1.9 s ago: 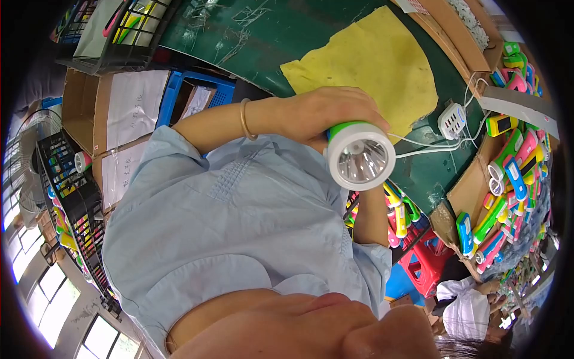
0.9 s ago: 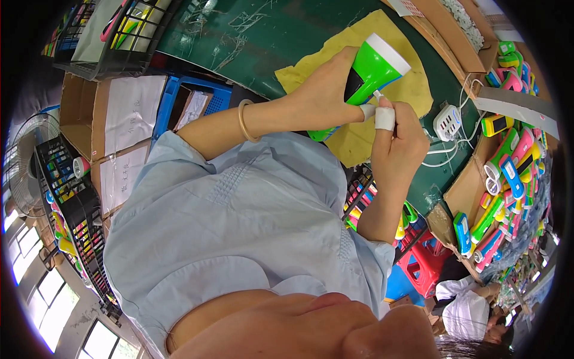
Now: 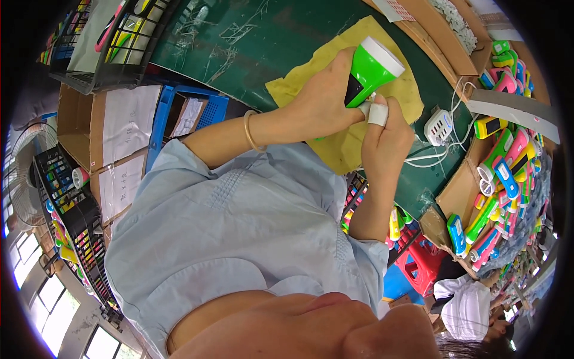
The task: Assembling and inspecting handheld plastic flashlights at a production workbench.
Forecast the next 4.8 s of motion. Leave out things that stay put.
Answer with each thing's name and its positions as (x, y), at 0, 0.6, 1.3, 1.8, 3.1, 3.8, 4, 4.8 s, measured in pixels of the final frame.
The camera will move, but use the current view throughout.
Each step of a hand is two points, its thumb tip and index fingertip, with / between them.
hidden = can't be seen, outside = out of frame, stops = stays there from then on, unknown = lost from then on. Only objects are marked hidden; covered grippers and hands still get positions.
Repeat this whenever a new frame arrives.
green and blue flashlight: (363, 81) (348, 83) (338, 73) (371, 96) (497, 171) stops
pink and yellow flashlight: hidden hidden hidden hidden (355, 106) (363, 83) (369, 69) (365, 73)
white charging cable: (373, 99) (404, 155) (394, 95) (407, 139) (400, 132) (384, 124) (416, 132) (362, 118)
left hand: (364, 110)/(355, 55) (365, 71)/(363, 50) (289, 21)/(350, 42) (359, 19)/(387, 53) (356, 100)/(366, 82) (388, 72)/(388, 64) (392, 70)/(372, 16) (395, 51)/(394, 51)
right hand: (376, 102)/(376, 106) (369, 103)/(368, 83) (323, 95)/(360, 88) (365, 116)/(357, 100) (338, 114)/(348, 95) (380, 129)/(389, 112) (414, 133)/(408, 120) (365, 126)/(364, 115)

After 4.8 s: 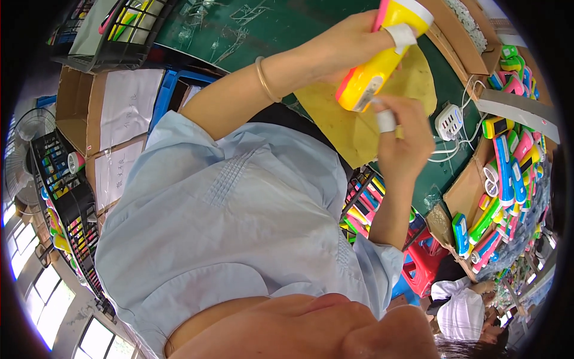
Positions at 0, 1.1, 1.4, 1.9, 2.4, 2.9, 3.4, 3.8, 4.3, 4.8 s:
pink and yellow flashlight: (381, 58) (353, 94) (359, 159) (363, 106) (363, 87) (366, 82) (372, 76) (350, 64) (358, 85) (357, 71)
white charging cable: (377, 104) (404, 144) (408, 144) (409, 134) (402, 114) (384, 93) (381, 89) (411, 105) (410, 120) (411, 126)
left hand: (414, 39)/(410, 40) (343, 108)/(374, 77) (338, 178)/(384, 136) (355, 132)/(379, 78) (376, 115)/(377, 50) (372, 107)/(370, 61) (383, 105)/(372, 50) (366, 39)/(370, 37) (359, 17)/(381, 35) (381, 62)/(384, 53)
right hand: (379, 112)/(380, 100) (329, 135)/(353, 102) (332, 130)/(347, 112) (377, 128)/(377, 125) (401, 121)/(391, 129) (390, 101)/(392, 113) (381, 90)/(383, 100) (389, 116)/(392, 89) (349, 96)/(341, 86) (366, 95)/(356, 86)

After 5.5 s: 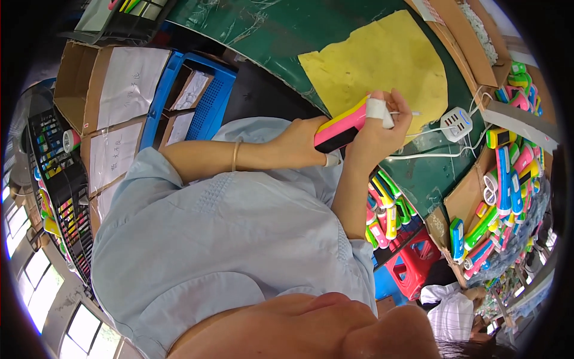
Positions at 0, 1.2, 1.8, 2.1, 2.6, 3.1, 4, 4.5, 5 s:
pink and yellow flashlight: (345, 126) (383, 81) (524, 205) (525, 185) hidden hidden hidden hidden hidden
blue and green flashlight: hidden hidden hidden hidden (372, 9) (369, 82) (383, 84) (387, 42) (376, 82)
white charging cable: (413, 114) (423, 104) (467, 178) (472, 181) (457, 162) (389, 107) (403, 119) (407, 119) (384, 112)
left hand: (334, 162)/(332, 136) (380, 88)/(389, 57) unknown
right hand: (373, 94)/(392, 94) (373, 107)/(411, 99) (518, 199)/(511, 205) (520, 188)/(524, 202) (447, 126)/(424, 96) (357, 116)/(371, 99) (385, 124)/(390, 112) (407, 119)/(408, 114) (378, 122)/(383, 114)

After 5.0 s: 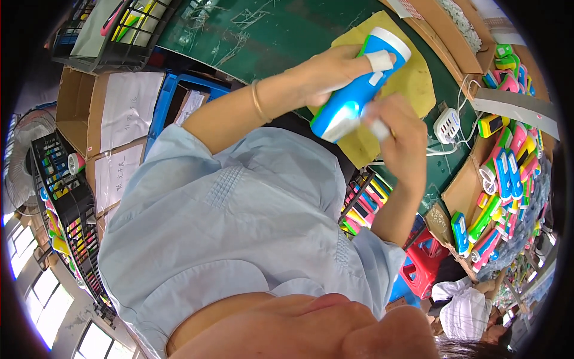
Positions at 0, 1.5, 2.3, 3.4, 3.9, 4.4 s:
blue and green flashlight: (359, 87) (363, 97) (358, 77) (357, 78) (475, 141) (529, 185)
white charging cable: (368, 115) (398, 118) (396, 116) (394, 87) (473, 161) (475, 168)
left hand: (388, 53)/(386, 64) (372, 120)/(368, 52) (369, 82)/(357, 48) (336, 9)/(375, 49) (397, 5)/(392, 0) outside
right hand: (363, 126)/(367, 117) (394, 123)/(386, 128) (397, 124)/(399, 110) (362, 94)/(369, 84) (487, 155)/(462, 124) (520, 177)/(520, 180)

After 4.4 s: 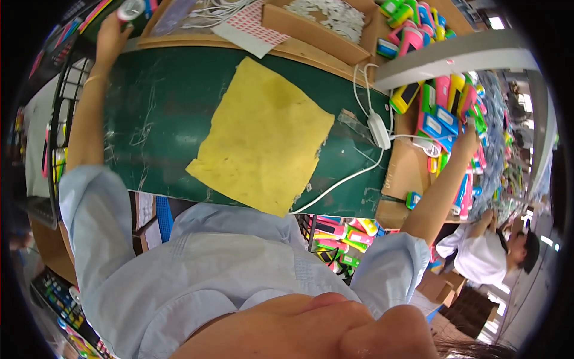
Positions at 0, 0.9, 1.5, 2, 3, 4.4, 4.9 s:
green and pink flashlight: (126, 13) (261, 134) (258, 124) (250, 104) (269, 156) (249, 151) (148, 129)
white charging cable: (414, 137) (296, 161) (310, 159) (293, 157) (320, 185) (267, 161) (344, 150)
left hand: (125, 27)/(120, 14) (260, 136)/(267, 122) (263, 115)/(265, 96) (258, 93)/(253, 84) (248, 206)/(259, 158) (267, 186)/(244, 128) (129, 101)/(103, 89)
right hand: (464, 118)/(465, 120) (276, 175)/(275, 156) (307, 163)/(300, 151) (292, 160)/(295, 154) (247, 204)/(262, 175) (268, 169)/(273, 174) (344, 155)/(330, 155)

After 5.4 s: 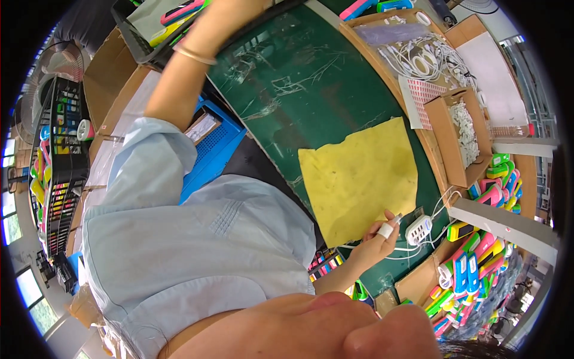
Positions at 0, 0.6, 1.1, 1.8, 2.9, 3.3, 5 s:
green and pink flashlight: (252, 57) (193, 33) stops
blue and pink flashlight: (359, 8) (410, 63) (349, 194) (375, 173) (374, 186) (370, 195) (350, 191)
white charging cable: (396, 219) (411, 217) (379, 230) (382, 224) (370, 206) (352, 223) (362, 199)
left hand: outside (393, 77)/(392, 90) (365, 197)/(372, 184) (392, 174)/(393, 157) (399, 171)/(396, 172) (381, 179)/(391, 175) (346, 211)/(362, 171)
right hand: (391, 222)/(390, 214) (403, 211)/(403, 195) (339, 208)/(356, 193) (380, 228)/(379, 214) (361, 221)/(366, 217) (338, 233)/(351, 222) (360, 206)/(361, 211)

